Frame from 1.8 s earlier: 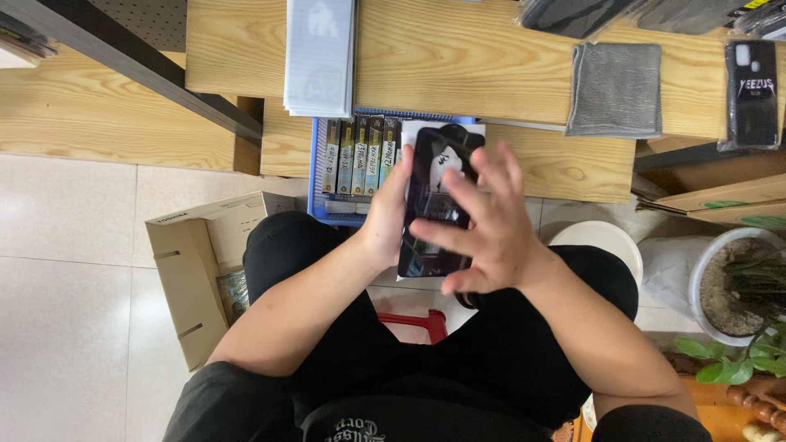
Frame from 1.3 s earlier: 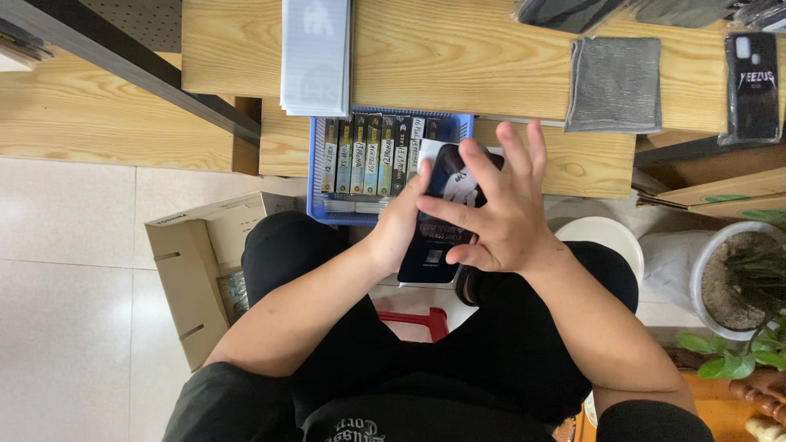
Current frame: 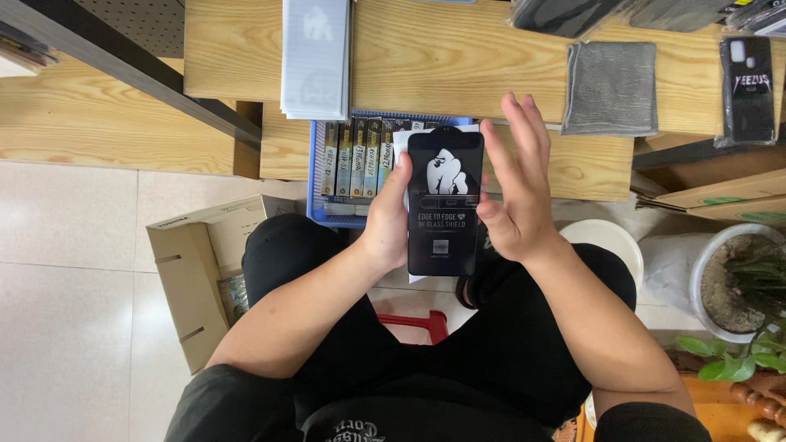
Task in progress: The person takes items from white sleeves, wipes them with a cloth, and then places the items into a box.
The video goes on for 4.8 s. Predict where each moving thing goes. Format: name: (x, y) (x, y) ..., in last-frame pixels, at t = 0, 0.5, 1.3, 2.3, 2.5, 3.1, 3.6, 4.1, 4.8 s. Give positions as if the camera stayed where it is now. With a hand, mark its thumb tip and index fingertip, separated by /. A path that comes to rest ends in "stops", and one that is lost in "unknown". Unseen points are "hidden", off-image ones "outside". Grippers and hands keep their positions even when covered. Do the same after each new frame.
black glass screen protector: (443, 204) (408, 172) (378, 152) (370, 155) (382, 157) (434, 191) (460, 211) (473, 196) (515, 183)
single white sleeve: (402, 142) (402, 170) (376, 157) (381, 170) (379, 162) (410, 189) (443, 195) (434, 172) (410, 171)
left hand: (411, 149)/(468, 161) (357, 114)/(433, 114) (313, 116)/(334, 77) (301, 115)/(335, 77) (313, 116)/(344, 78) (425, 162)/(428, 112) (486, 226)/(475, 139) (457, 177)/(443, 110) (398, 150)/(411, 112)
right hand: (479, 212)/(482, 121) (459, 240)/(442, 157) (443, 294)/(405, 235) (463, 275)/(435, 209) (454, 284)/(421, 221) (464, 272)/(421, 220) (497, 215)/(480, 141) (504, 167)/(482, 118) (592, 149)/(505, 134)

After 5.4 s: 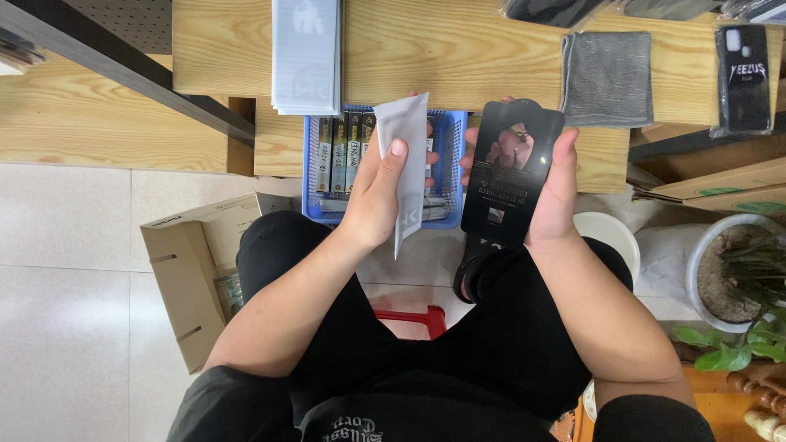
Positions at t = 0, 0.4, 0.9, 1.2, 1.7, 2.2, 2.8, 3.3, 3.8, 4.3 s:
black glass screen protector: (510, 172) (508, 172) (507, 175) (505, 175) (512, 174) (505, 183) (504, 184) (534, 167) (540, 142) (520, 147)
single white sleeve: (407, 166) (415, 170) (425, 173) (422, 186) (416, 195) (436, 178) (437, 177) (447, 176) (439, 183) (442, 188)
left hand: (398, 142)/(411, 113) (408, 137)/(437, 120) (413, 145)/(418, 128) (410, 142)/(419, 130) (423, 149)/(426, 148) (447, 174)/(453, 165) (448, 172)/(456, 167) (447, 170)/(453, 168) (453, 177)/(453, 170) (452, 179)/(456, 174)
right hand: (577, 132)/(498, 105) (571, 126)/(492, 105) (574, 130)/(488, 109) (567, 127)/(483, 110) (580, 143)/(514, 98) (560, 155)/(518, 100) (556, 148)/(516, 99) (634, 122)/(532, 95) (629, 115)/(590, 94) (581, 117)/(584, 102)

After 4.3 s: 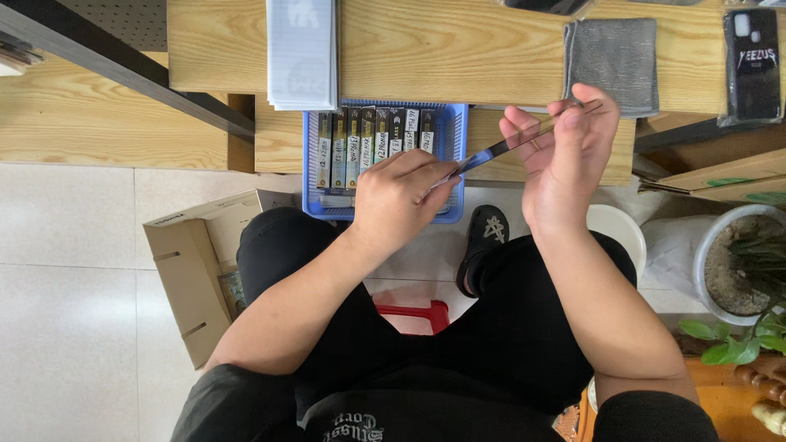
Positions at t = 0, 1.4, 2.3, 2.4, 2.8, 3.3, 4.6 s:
single white sleeve: (440, 183) (437, 195) (423, 176) (415, 177) (425, 162) (465, 186) hidden
stack of white sleeves: (302, 52) (302, 52) (302, 52) (302, 52) (302, 52) (302, 52) (304, 35)
left hand: (450, 174)/(454, 168) (454, 166)/(451, 153) (418, 128)/(420, 133) (394, 125)/(404, 137) (381, 121)/(398, 126) (449, 168)/(438, 173) (352, 63)/(293, 37)
right hand: (581, 108)/(584, 92) (463, 168)/(469, 144) (418, 215)/(414, 207) (401, 235)/(399, 240) (403, 216)/(394, 220) (493, 139)/(473, 146) (453, 152)/(442, 145)

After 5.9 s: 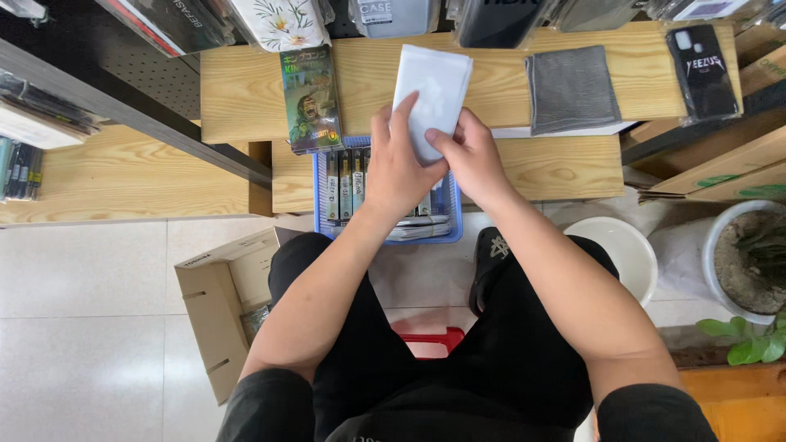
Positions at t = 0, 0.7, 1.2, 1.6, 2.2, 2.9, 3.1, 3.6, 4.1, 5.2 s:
stack of white sleeves: (430, 101) (414, 79) (397, 96) (382, 178) (378, 166) (385, 164) (387, 162) (390, 156) (389, 149) (388, 138)
left hand: (442, 158)/(411, 95) (414, 99)/(381, 65) (383, 106)/(382, 95) (377, 172)/(408, 134) (400, 182)/(396, 147) (392, 170)/(396, 145) (374, 175)/(390, 149) (384, 154)/(384, 137) (366, 151)/(379, 138) (338, 146)/(362, 146)
right hand: (429, 127)/(433, 119) (415, 99)/(428, 75) (414, 126)/(416, 104) (402, 194)/(390, 180) (400, 209)/(398, 232) (412, 200)/(403, 227) (417, 196)/(408, 221) (420, 191)/(409, 217) (428, 185)/(415, 210) (444, 176)/(427, 197)

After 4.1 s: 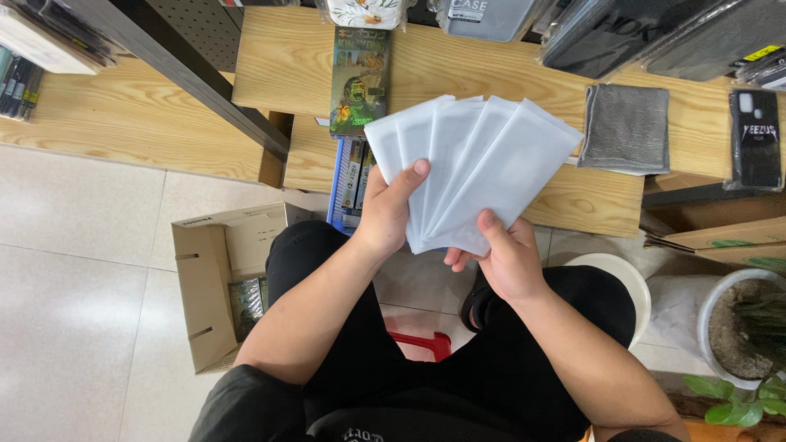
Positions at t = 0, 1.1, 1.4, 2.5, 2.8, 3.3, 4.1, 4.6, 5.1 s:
stack of white sleeves: (469, 169) (475, 158) (475, 154) (456, 173) (466, 174) (500, 90) (477, 106) (478, 129) (502, 141)
left hand: (430, 159)/(444, 147) (402, 148)/(426, 152) (410, 134)/(419, 139) (445, 171)/(443, 143) (463, 183)/(455, 153) (481, 107)/(483, 78) (479, 121)/(453, 77) (487, 140)/(449, 88) (377, 123)/(335, 75)
right hand: (482, 206)/(460, 228) (501, 200)/(475, 216) (504, 196)/(478, 211) (470, 211)/(506, 171) (461, 209)/(475, 199) (486, 107)/(508, 72) (475, 123)/(487, 104) (465, 149)/(476, 168) (478, 151)/(490, 172)

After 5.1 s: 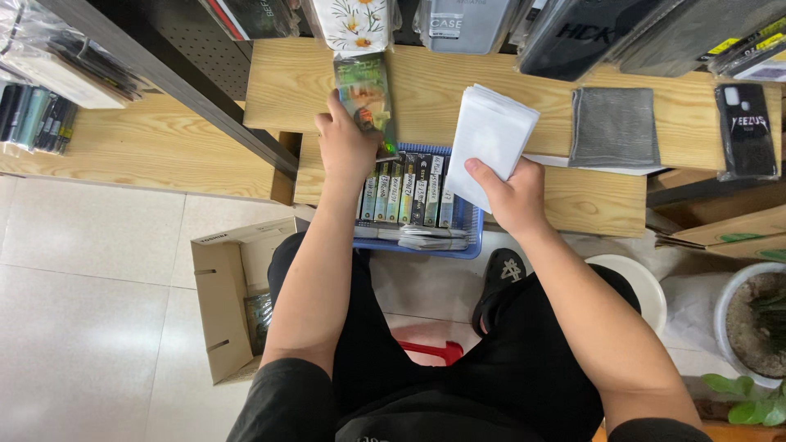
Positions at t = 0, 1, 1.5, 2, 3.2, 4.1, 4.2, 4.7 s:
stack of white sleeves: (490, 145) (495, 159) (575, 126) (552, 175) (502, 173) hidden hidden hidden
green holographic box: (366, 104) (439, 173) (421, 166) (457, 198) (454, 195) (454, 214) (457, 220) (459, 220)
left hand: (376, 137)/(335, 96) (431, 194)/(427, 118) (407, 190)/(403, 154) (441, 207)/(442, 172) (439, 199)/(442, 162) (444, 194)/(428, 165) (450, 190)/(422, 156) (456, 194)/(460, 175)
right hand: (468, 155)/(481, 175) (478, 174)/(476, 170) (568, 150)/(551, 121) (512, 198)/(521, 157) (468, 194)/(485, 175) (497, 173)/(499, 164) (498, 172)/(510, 163) (498, 178)/(494, 178)

